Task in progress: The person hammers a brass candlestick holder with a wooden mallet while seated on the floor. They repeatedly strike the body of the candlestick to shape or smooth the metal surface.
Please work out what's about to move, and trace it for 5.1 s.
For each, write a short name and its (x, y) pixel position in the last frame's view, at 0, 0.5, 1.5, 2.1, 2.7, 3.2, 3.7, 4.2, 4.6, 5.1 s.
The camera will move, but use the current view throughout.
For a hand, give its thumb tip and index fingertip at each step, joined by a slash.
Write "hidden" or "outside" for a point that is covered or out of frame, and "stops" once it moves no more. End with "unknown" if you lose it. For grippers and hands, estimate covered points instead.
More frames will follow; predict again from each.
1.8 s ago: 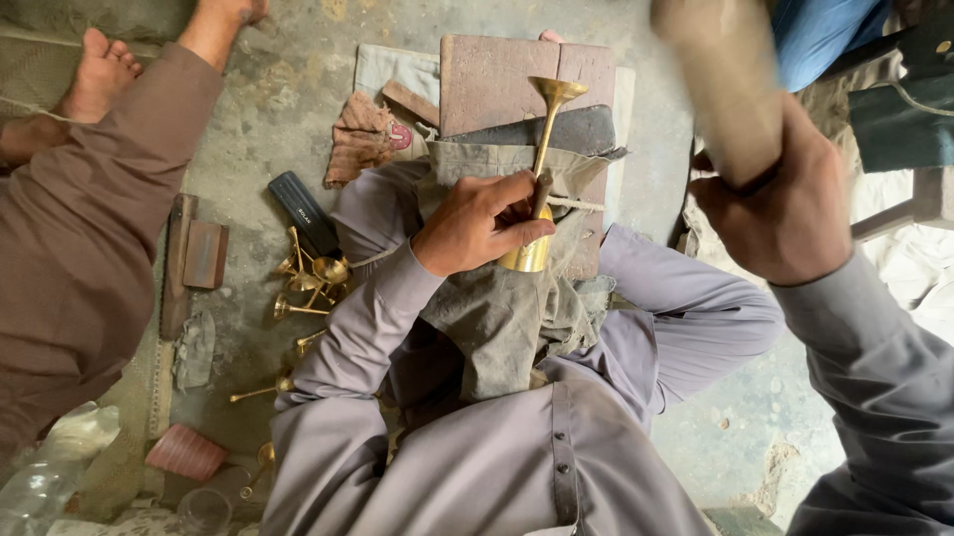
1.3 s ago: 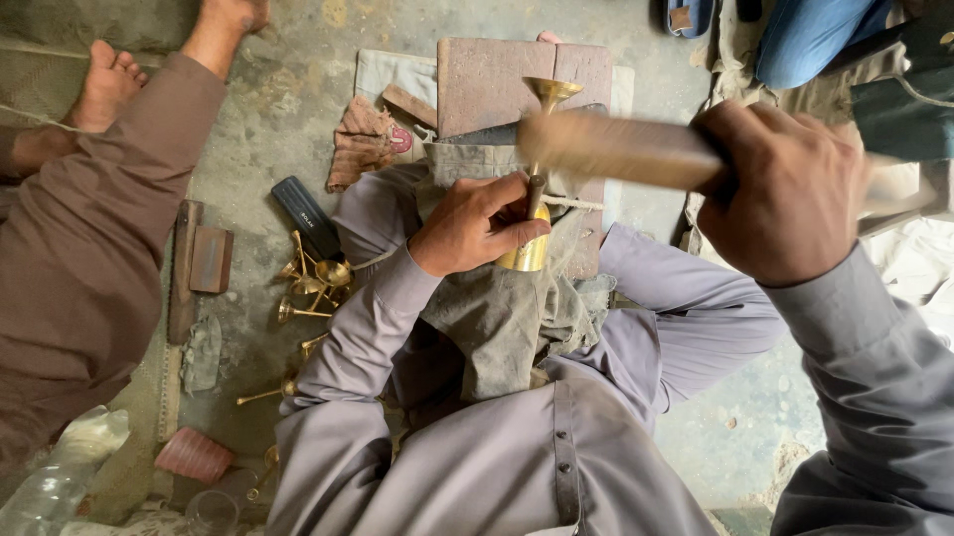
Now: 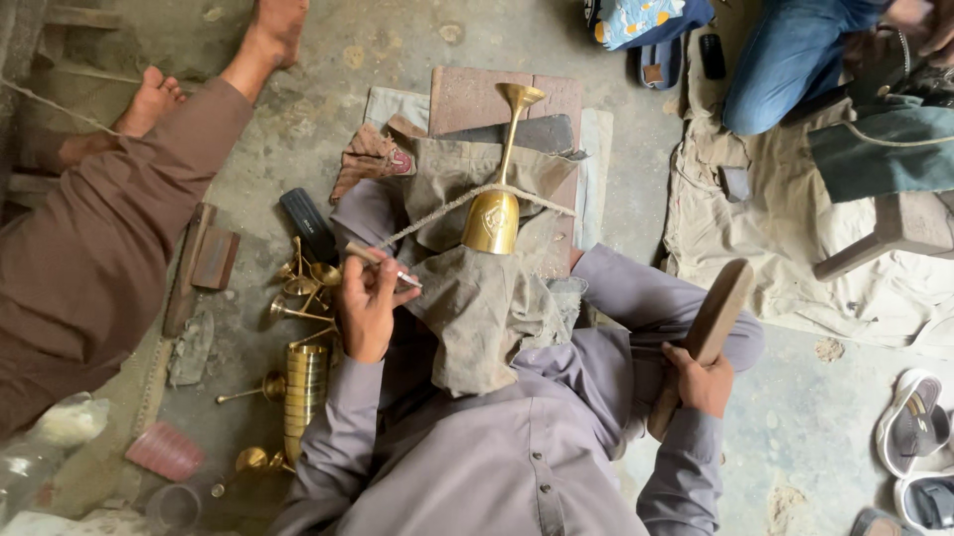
wooden mallet bar: (701, 345) (709, 343) (680, 176) (670, 199) (663, 229) (692, 227) (664, 246) (705, 238) (706, 239) (677, 240)
small metal chisel: (383, 265) (418, 259) (548, 182) (556, 186) (566, 198) (563, 200) (568, 210) stops
left hand: (390, 264)/(387, 259) (426, 257)/(421, 249) (553, 207)/(553, 170) (551, 211)/(556, 169) (551, 217)/(566, 192) (552, 217)/(563, 192) (551, 222)/(569, 199) (555, 223)/(566, 198) (552, 228)/(567, 202) (550, 226)/(563, 206)
right hand: (673, 347)/(686, 350) (675, 347)/(689, 349) (679, 189)/(681, 164) (682, 218)/(680, 184) (667, 253)/(674, 220) (661, 268)/(679, 235) (652, 271)/(671, 233) (662, 278)/(679, 245) (672, 270)/(684, 243) (657, 268)/(679, 231)

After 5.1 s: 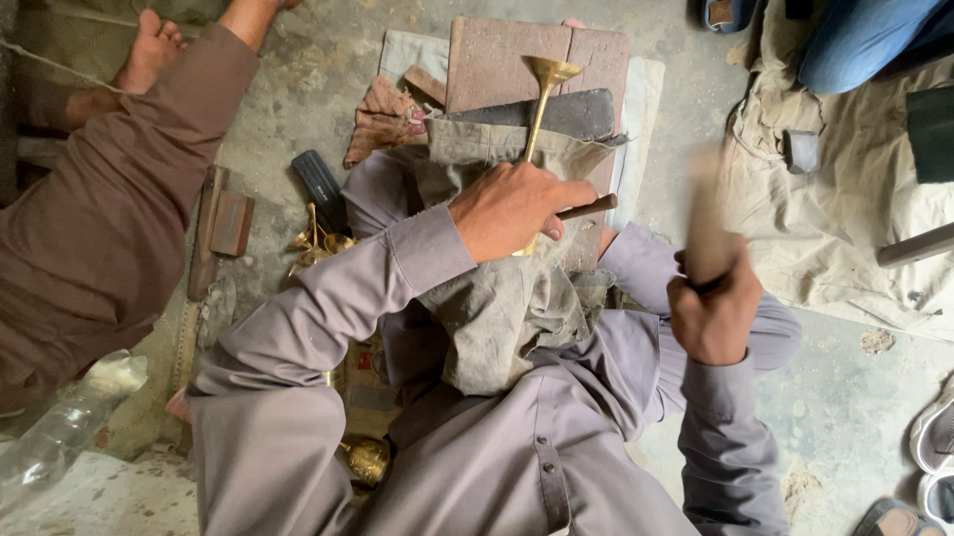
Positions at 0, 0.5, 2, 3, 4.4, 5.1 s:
wooden mallet bar: (710, 246) (689, 250) (707, 233) (568, 227) (724, 151) (729, 146)
small metal chisel: (578, 210) (573, 214) (557, 223) (482, 221) (542, 171) (538, 175)
engraved brass goblet-shaped candlestick: (528, 158) (528, 158) (528, 158) (519, 174) (565, 178) (565, 178)
left hand: (562, 222)/(579, 200) (563, 231)/(583, 205) (551, 238)/(563, 212) (496, 246)/(478, 212) (553, 195)/(537, 160) (552, 195)/(533, 168)
right hand: (682, 275)/(713, 235) (693, 265)/(708, 230) (704, 245)/(700, 231) (548, 289)/(541, 230) (737, 156)/(723, 130) (726, 153)/(720, 115)

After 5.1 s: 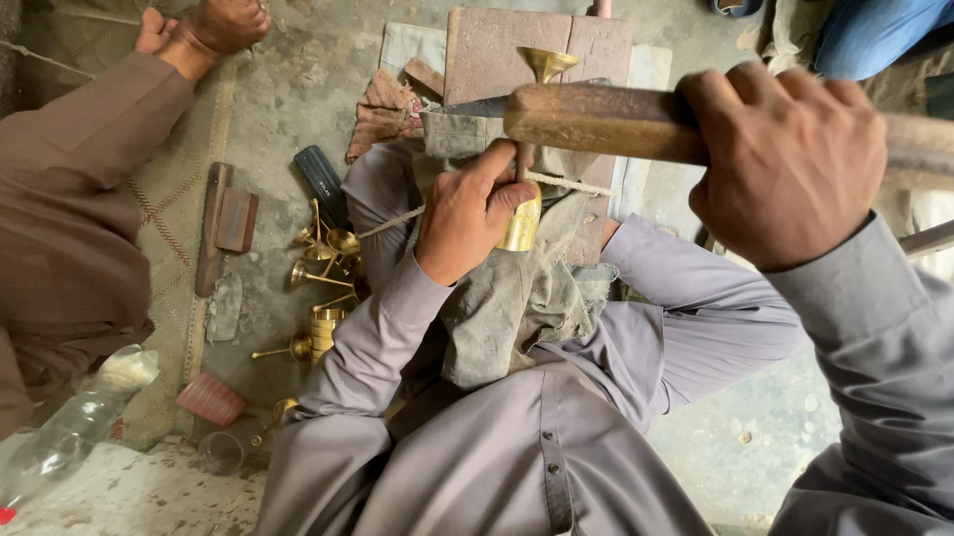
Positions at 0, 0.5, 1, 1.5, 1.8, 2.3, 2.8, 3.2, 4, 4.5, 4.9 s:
wooden mallet bar: (715, 130) (712, 129) (696, 141) (651, 149) (710, 157) (702, 153) (652, 149) (701, 165) (712, 180) (717, 192) (707, 194)
small metal chisel: (523, 164) (514, 171) (500, 182) (498, 183) (514, 188) (505, 194) (509, 188) (513, 198) (513, 197) hidden hidden
left hand: (537, 184)/(519, 157) (532, 185)/(509, 163) (522, 191)/(499, 170) (523, 195)/(500, 189) (532, 196)/(502, 191) (533, 200)/(511, 192) (530, 203)/(508, 191) (534, 205)/(512, 199) (532, 210)/(509, 207) (536, 215)/(522, 187) (538, 217)/(524, 206)
right hand: (713, 136)/(705, 97) (720, 131)/(705, 100) (696, 133)/(685, 110) (680, 148)/(686, 130) (697, 136)/(714, 125) (692, 129)/(687, 118) (672, 147)/(705, 144) (694, 148)/(701, 141) (699, 161)/(711, 159) (706, 169)/(712, 165) (706, 177)/(710, 170)

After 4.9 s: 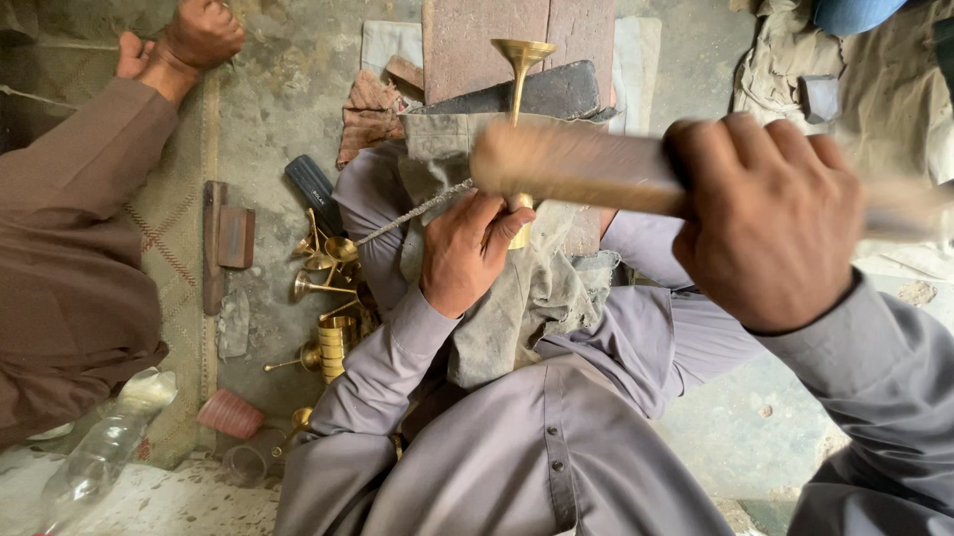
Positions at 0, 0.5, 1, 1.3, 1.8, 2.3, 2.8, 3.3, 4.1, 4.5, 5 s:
wooden mallet bar: (701, 182) (717, 196) (684, 205) (684, 195) (750, 219) (742, 171) (694, 185) (718, 146) (662, 88) (618, 97) (666, 171)
small metal chisel: hidden hidden hidden hidden (459, 164) (529, 157) (561, 179) (545, 172) (504, 171) (487, 188) (489, 212)
left hand: (527, 215)/(512, 203) (533, 217)/(519, 185) (521, 221)/(515, 194) (529, 223)/(514, 200) (482, 178)/(463, 170) (541, 185)/(524, 151) (553, 200)/(567, 160) (547, 195)/(543, 156) (521, 192)/(505, 156) (510, 204)/(487, 193) (511, 212)/(488, 218)
right hand: (699, 163)/(702, 156) (717, 187)/(708, 172) (714, 200)/(693, 165) (715, 187)/(699, 159) (716, 249)/(757, 232) (720, 235)/(761, 167) (735, 221)/(729, 169) (727, 179)/(736, 134) (710, 127)/(710, 71) (667, 115)/(657, 90) (651, 167)/(676, 133)

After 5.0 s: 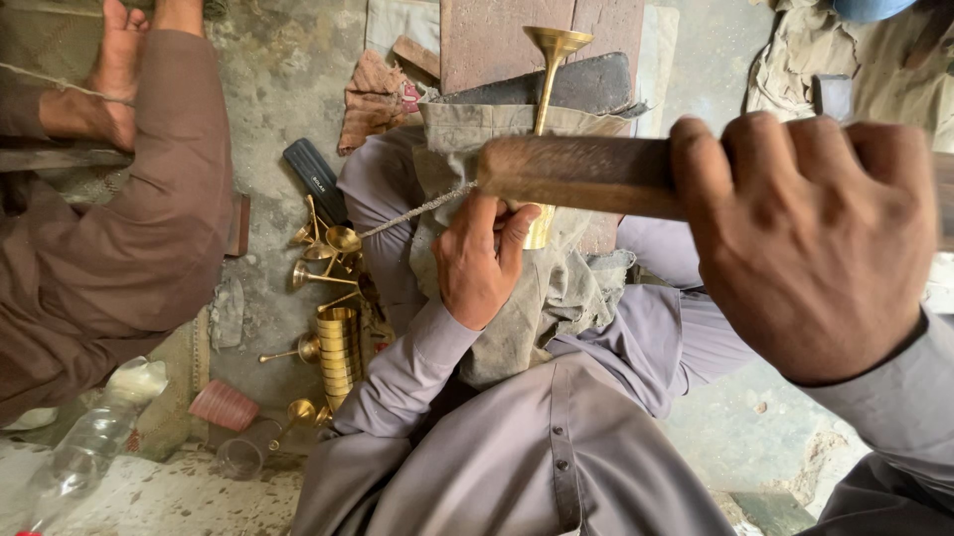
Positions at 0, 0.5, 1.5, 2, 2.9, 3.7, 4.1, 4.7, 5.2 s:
wooden mallet bar: (715, 182) (729, 196) (749, 181) (785, 186) (800, 298) (743, 318) (744, 329) (746, 318) (720, 247)
small metal chisel: (510, 210) (521, 153) (577, 186) (580, 202) (575, 237) (376, 263) (393, 266) (583, 182) (601, 203)
left hand: (533, 211)/(507, 216) (535, 174)/(520, 162) (579, 216)/(574, 174) (570, 227)/(582, 188) (547, 242)/(588, 226) (396, 266)/(382, 254) (409, 268)/(393, 247) (578, 220)/(592, 168) (583, 224)/(613, 188)
right hand: (700, 176)/(729, 141) (779, 234)/(781, 168) (744, 190)/(761, 164) (738, 235)/(759, 194) (730, 295)/(769, 269) (713, 320)/(734, 319) (708, 330)/(731, 326) (701, 335)/(725, 314) (741, 303)/(753, 250)

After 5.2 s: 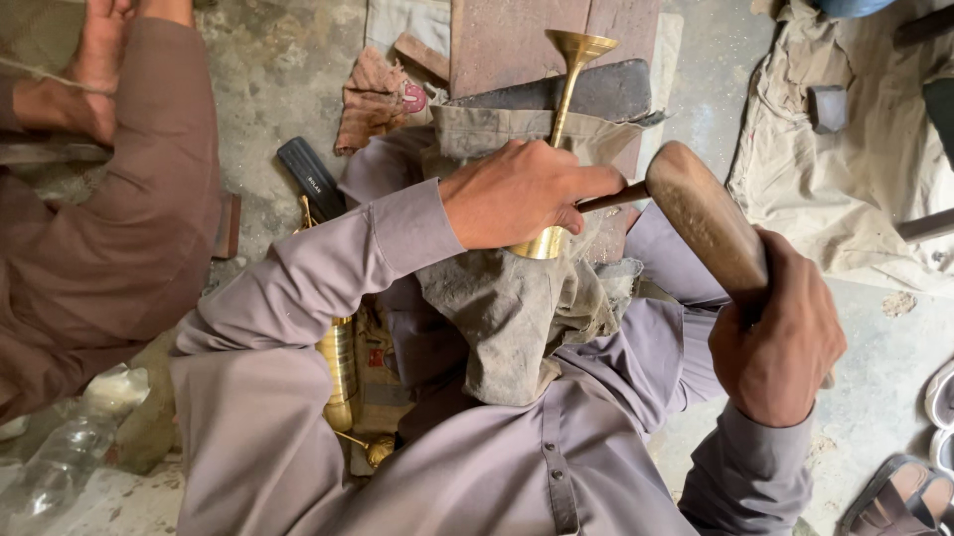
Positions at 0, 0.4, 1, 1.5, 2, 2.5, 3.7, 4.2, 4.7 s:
wooden mallet bar: (727, 246) (699, 300) (784, 248) (743, 197) (806, 206) (860, 168) (709, 367) (756, 262) (708, 105)
small metal chisel: (608, 199) (605, 236) (583, 206) (549, 192) (575, 180) (581, 189) (582, 266) (508, 178) (527, 187)
left hand: (589, 221)/(620, 185) (571, 217)/(639, 216) (561, 221)/(599, 192) (553, 223)/(551, 177) (574, 217)/(577, 165) (575, 226)/(582, 172) (551, 239)/(592, 251) (525, 208)/(511, 178) (537, 214)/(517, 185)
right hand: (747, 302)/(763, 248) (701, 332)/(735, 289) (744, 279)/(803, 234) (793, 223)/(788, 153) (810, 277)/(840, 225) (784, 260)/(845, 182) (686, 327)/(754, 319) (768, 303)/(793, 255) (750, 158)/(741, 101)

